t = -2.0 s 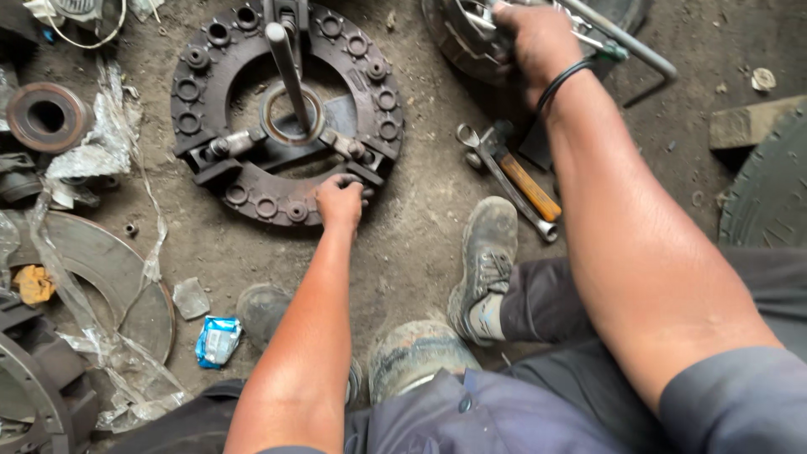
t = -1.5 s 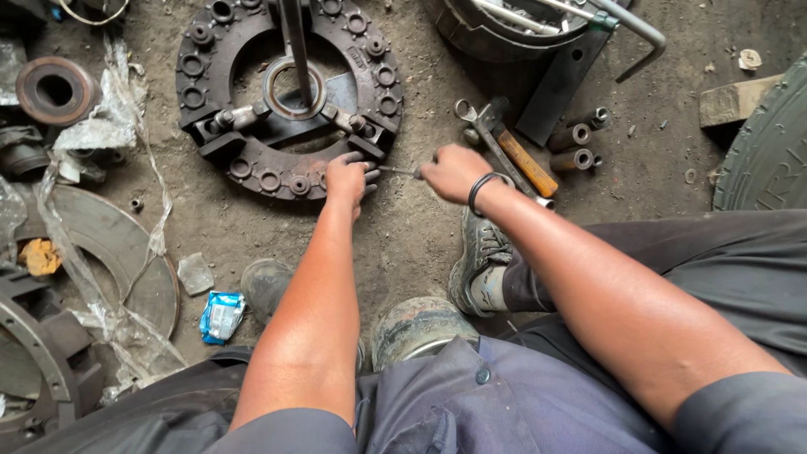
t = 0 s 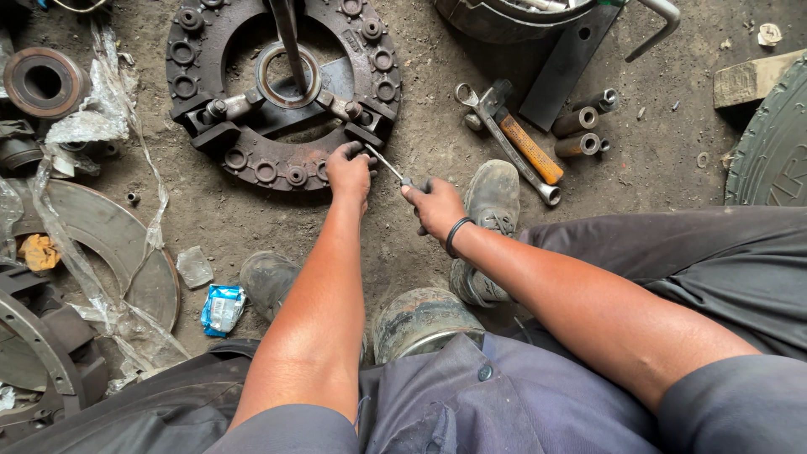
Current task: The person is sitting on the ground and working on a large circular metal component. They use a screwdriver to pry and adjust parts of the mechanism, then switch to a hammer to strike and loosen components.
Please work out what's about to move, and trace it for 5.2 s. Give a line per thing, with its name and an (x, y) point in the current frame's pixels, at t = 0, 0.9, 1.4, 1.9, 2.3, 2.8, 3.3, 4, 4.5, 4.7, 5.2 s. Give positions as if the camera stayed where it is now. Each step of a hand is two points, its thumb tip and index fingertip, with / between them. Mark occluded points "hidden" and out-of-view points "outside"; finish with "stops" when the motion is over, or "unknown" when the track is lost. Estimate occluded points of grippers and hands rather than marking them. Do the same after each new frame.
dark-handled screwdriver: (405, 182) (389, 188) (401, 179) (402, 186) (399, 188) (393, 191) (375, 202) (384, 201) (414, 212) stops
left hand: (365, 155)/(361, 143) (364, 159)/(361, 143) (369, 157)/(366, 141) (372, 163)/(365, 148) (378, 166)/(374, 151) (380, 167)/(380, 159) (373, 168)/(378, 167) (367, 166)/(368, 163) (360, 155)/(357, 156) stops
right hand: (402, 187)/(414, 201) (389, 189)/(399, 207) (408, 174)/(406, 195) (405, 186)/(416, 208) (401, 188)/(415, 207) (393, 189)/(401, 208) (361, 220)/(368, 215) (377, 219)/(382, 218) (426, 228)/(428, 225) (423, 224)/(423, 219) (425, 224)/(426, 216)

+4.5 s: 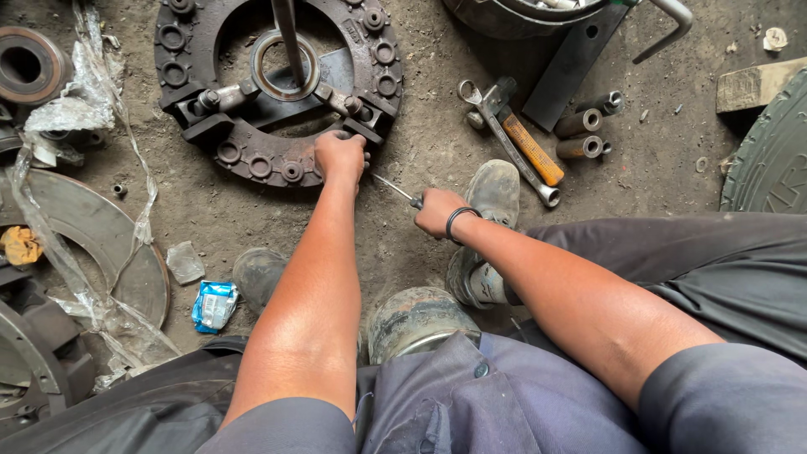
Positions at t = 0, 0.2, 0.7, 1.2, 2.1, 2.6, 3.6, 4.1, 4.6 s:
dark-handled screwdriver: (414, 199) (411, 198) (411, 197) (414, 196) (423, 164) (418, 169) (410, 175) stops
right hand: (426, 215)/(427, 212) (422, 211)/(423, 206) (424, 211)/(425, 203) (428, 208)/(428, 201) (433, 177)/(438, 176) (420, 181)/(421, 185) (410, 185)/(414, 191) stops

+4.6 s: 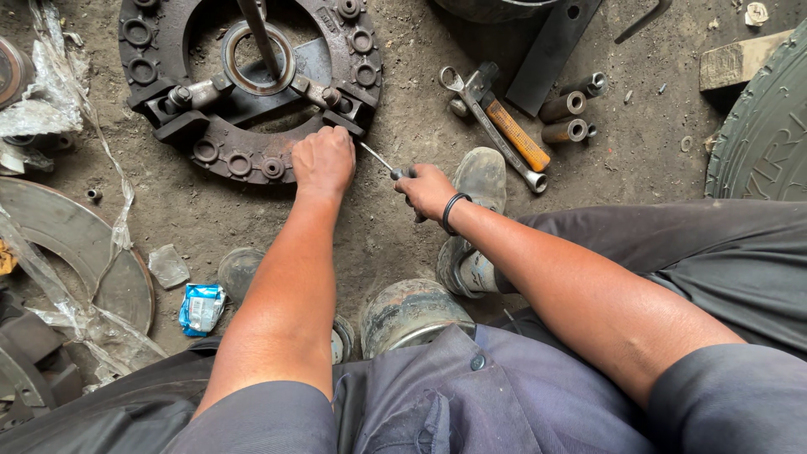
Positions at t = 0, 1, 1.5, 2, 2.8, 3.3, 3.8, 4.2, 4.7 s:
dark-handled screwdriver: (395, 173) (389, 132) (369, 91) (337, 80) (345, 76) (331, 78) (326, 77) stops
left hand: (345, 137)/(339, 144) (346, 145)/(335, 138) (349, 144)/(343, 127) (346, 141)/(344, 134) (346, 144)/(343, 127) (348, 144)/(347, 131) (352, 144)/(345, 133) (367, 146)/(352, 141) (378, 133)/(355, 130)
right hand: (397, 183)/(402, 189) (399, 138)/(403, 122) (362, 96)/(382, 84) (323, 65)/(344, 54) (337, 51)/(348, 41) (299, 45)/(302, 45) (282, 31)/(295, 50) (274, 48)/(290, 60) (275, 53)/(297, 63)

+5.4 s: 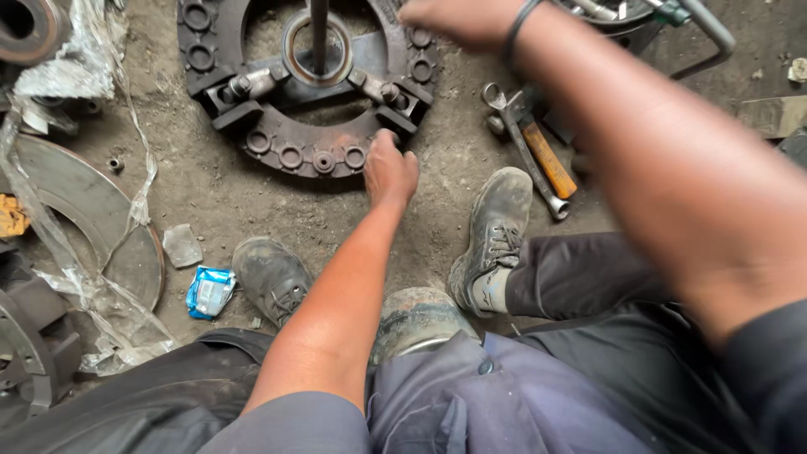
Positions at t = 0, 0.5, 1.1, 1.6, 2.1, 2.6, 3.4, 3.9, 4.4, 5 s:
dark-handled screwdriver: (432, 145) (462, 176) (483, 160) (468, 148) (468, 154) (466, 155) (463, 158) (464, 173) (453, 186) (453, 178)
left hand: (410, 152)/(391, 137) (408, 156)/(396, 133) (420, 165)/(394, 118) (422, 168)/(393, 120) (422, 169)/(393, 118) (423, 170)/(393, 120) (421, 170)/(389, 119) (420, 172)/(390, 118) (413, 140)/(416, 134) (417, 145)/(413, 135)
right hand: (412, 18)/(436, 39) (480, 126)/(478, 141) (494, 150)/(490, 158) (479, 152)/(477, 147) (480, 158)/(475, 152) (480, 156)/(474, 153) (476, 160)/(471, 158) (492, 173)/(474, 184) (458, 189)/(466, 205) (458, 182)/(473, 200)

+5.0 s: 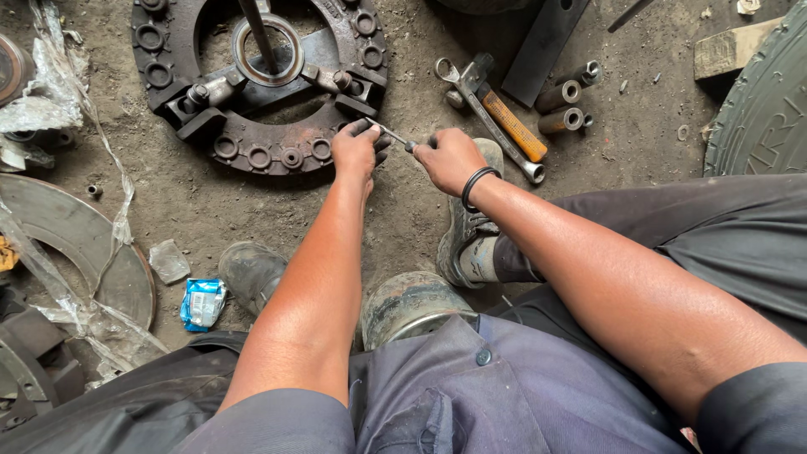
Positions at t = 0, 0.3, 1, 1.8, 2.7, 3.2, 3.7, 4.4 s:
left hand: (377, 127)/(373, 120) (378, 126)/(372, 120) (378, 127)/(373, 121) (352, 123)/(346, 116) stops
right hand: (414, 147)/(433, 163) (415, 146)/(433, 161) (416, 144)/(433, 158) (419, 143)/(440, 154) (420, 144)/(438, 160) (414, 145)/(435, 164) (424, 148)/(442, 153) (413, 147)/(421, 143)

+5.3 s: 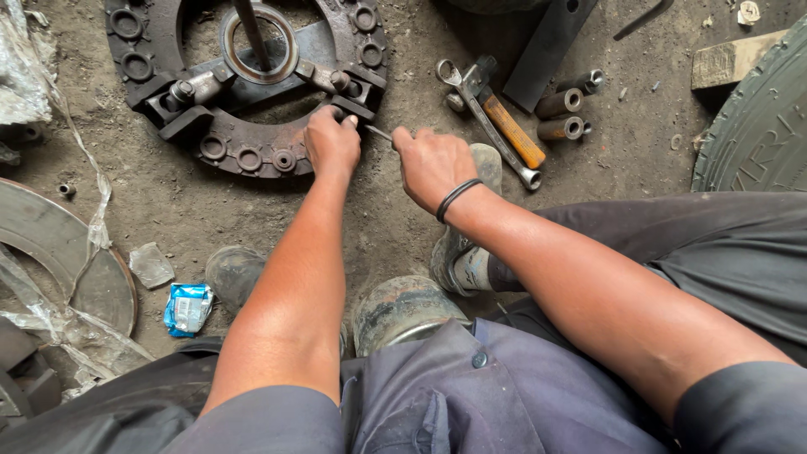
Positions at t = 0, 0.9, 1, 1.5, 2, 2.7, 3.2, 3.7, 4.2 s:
dark-handled screwdriver: (398, 141) (412, 143) (413, 142) (413, 143) (415, 146) stops
right hand: (410, 154)/(412, 150) (415, 149)/(433, 150) (416, 149)/(434, 151) (415, 150)/(436, 152) (418, 148)/(434, 164) (417, 146)/(423, 163) (426, 147)/(430, 161) stops

